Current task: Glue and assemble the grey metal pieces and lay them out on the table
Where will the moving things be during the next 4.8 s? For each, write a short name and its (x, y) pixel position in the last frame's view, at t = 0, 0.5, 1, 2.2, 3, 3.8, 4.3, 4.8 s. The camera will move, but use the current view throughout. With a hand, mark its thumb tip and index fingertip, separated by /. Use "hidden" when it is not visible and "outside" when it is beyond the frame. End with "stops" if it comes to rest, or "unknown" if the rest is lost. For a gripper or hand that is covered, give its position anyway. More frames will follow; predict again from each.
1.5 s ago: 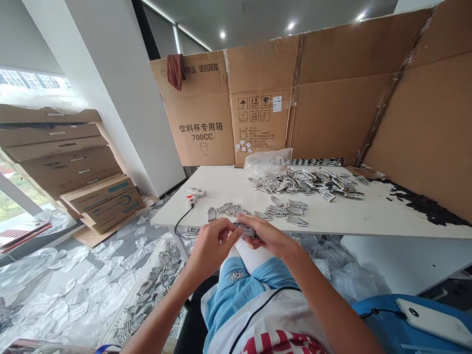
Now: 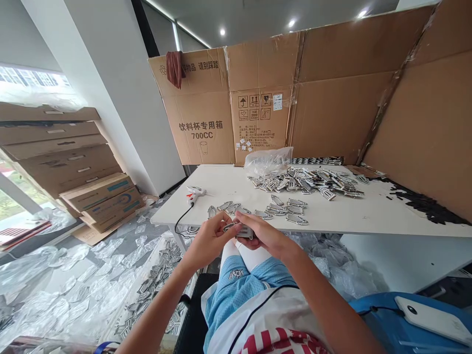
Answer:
grey metal piece: (244, 232) (251, 227) (279, 214) (249, 223) (245, 226) (244, 228) (240, 222) (253, 212)
left hand: (240, 225)/(231, 232) (238, 221)/(230, 234) (226, 215)/(224, 216) (237, 220)/(235, 219) (233, 225)/(239, 224) (241, 227)/(239, 217) (240, 224)/(231, 227) (230, 211)/(229, 218)
right hand: (235, 212)/(238, 231) (235, 236)/(240, 227) (273, 222)/(280, 219) (248, 203)/(235, 213) (245, 203)/(233, 215) (247, 203)/(232, 217) (233, 218)/(242, 217) (248, 217)/(251, 216)

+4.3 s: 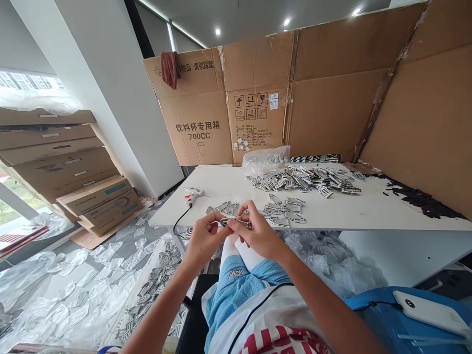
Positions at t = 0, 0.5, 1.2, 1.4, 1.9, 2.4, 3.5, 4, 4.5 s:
grey metal piece: (236, 223) (248, 212) (311, 209) (313, 210) (306, 214) stops
grey metal piece: hidden hidden hidden hidden hidden (339, 196) (237, 221) stops
left hand: (237, 224)/(229, 227) (227, 212)/(226, 219) (210, 219)/(207, 205) (210, 218)/(207, 205) (209, 207)/(209, 210) (218, 209)/(220, 211) (231, 220)/(227, 220) (233, 222)/(233, 223) (234, 222)/(230, 225)
right hand: (230, 219)/(239, 217) (246, 217)/(249, 216) (308, 206)/(314, 208) (310, 205)/(315, 208) (317, 196)/(325, 195) (328, 193)/(335, 190) (239, 214)/(237, 223) (248, 202)/(223, 214) (247, 203)/(222, 213)

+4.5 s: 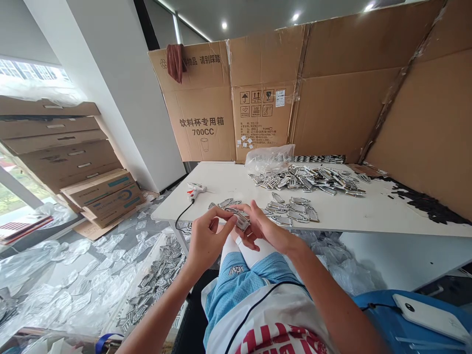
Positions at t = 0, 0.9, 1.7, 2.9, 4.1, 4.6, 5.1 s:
grey metal piece: (241, 220) (240, 219) (319, 198) hidden hidden hidden hidden
grey metal piece: hidden hidden hidden hidden (281, 186) (248, 202) (246, 202)
left hand: (238, 219)/(234, 222) (240, 215)/(235, 225) (222, 219)/(221, 208) (216, 205)/(218, 214) (216, 201)/(214, 216) (227, 206)/(236, 207) (226, 204)/(237, 208)
right hand: (252, 200)/(226, 209) (238, 223)/(242, 226) (314, 197)/(318, 199) (330, 197)/(325, 191) (278, 189)/(283, 184) (253, 207)/(257, 201) (252, 208)/(256, 201)

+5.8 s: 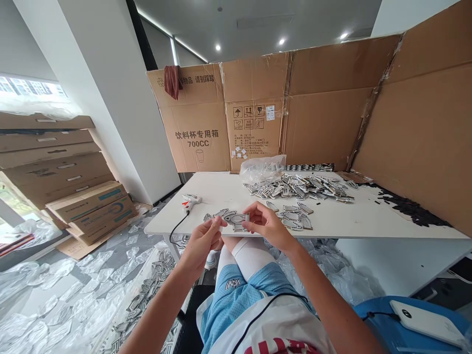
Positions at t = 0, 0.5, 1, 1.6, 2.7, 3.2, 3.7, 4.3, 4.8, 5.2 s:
grey metal piece: (236, 218) (236, 224) (235, 231) (229, 230) (216, 228) (216, 227) (214, 226) (214, 229) (214, 229) hidden
left hand: (222, 215)/(227, 227) (234, 226)/(237, 233) (236, 230)/(231, 246) (235, 229)/(219, 237) (216, 221)/(207, 235) (217, 228)/(206, 226) (205, 220)/(213, 221) (209, 227)/(218, 224) (214, 225)/(218, 224) (217, 224)/(220, 223)
right hand: (242, 225)/(245, 216) (238, 231)/(239, 223) (234, 240)/(237, 228) (236, 242)/(239, 227) (257, 208)/(260, 213) (258, 207)/(260, 213) (282, 204)/(282, 207) (278, 199)/(274, 193) (279, 195)/(275, 192) (274, 194)/(273, 194)

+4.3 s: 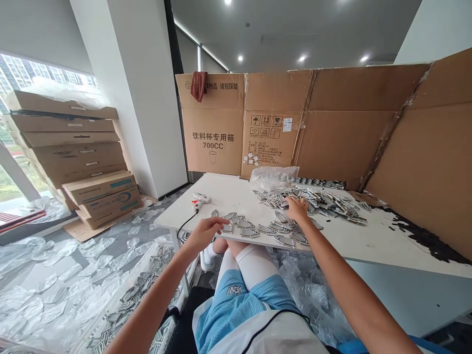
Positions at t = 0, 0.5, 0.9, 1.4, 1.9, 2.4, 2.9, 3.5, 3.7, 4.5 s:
grey metal piece: hidden hidden (289, 201) (250, 237) (252, 242) (252, 241) (252, 243) (241, 227) (248, 228) (327, 238)
left hand: (222, 226)/(230, 225) (229, 225)/(231, 225) (233, 224)/(234, 223) (248, 237)/(247, 235) (249, 233)/(250, 234) (251, 233)/(249, 234) (251, 234)/(250, 233) (246, 226)/(236, 230) (250, 229)/(243, 229) (252, 237)/(246, 243)
right hand: (288, 209)/(284, 202) (290, 205)/(285, 201) (287, 202)/(286, 203) (250, 231)/(249, 228) (249, 231)/(247, 228) (251, 228)/(248, 228) (251, 230)/(248, 228) (238, 243)/(243, 238) (251, 234)/(249, 234) (321, 234)/(321, 234)

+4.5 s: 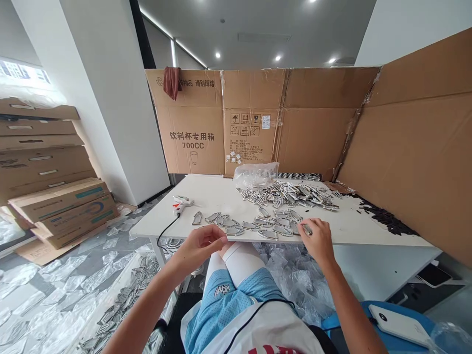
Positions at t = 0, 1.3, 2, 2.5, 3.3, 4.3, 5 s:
grey metal piece: (306, 229) (297, 225) (303, 222) (301, 226) (301, 230) hidden hidden
right hand: (300, 226)/(300, 226) (295, 225)/(291, 224) (297, 222)/(296, 222) (297, 225)/(295, 225) (301, 231)/(295, 231) (252, 201)/(266, 192) (253, 200)/(259, 191)

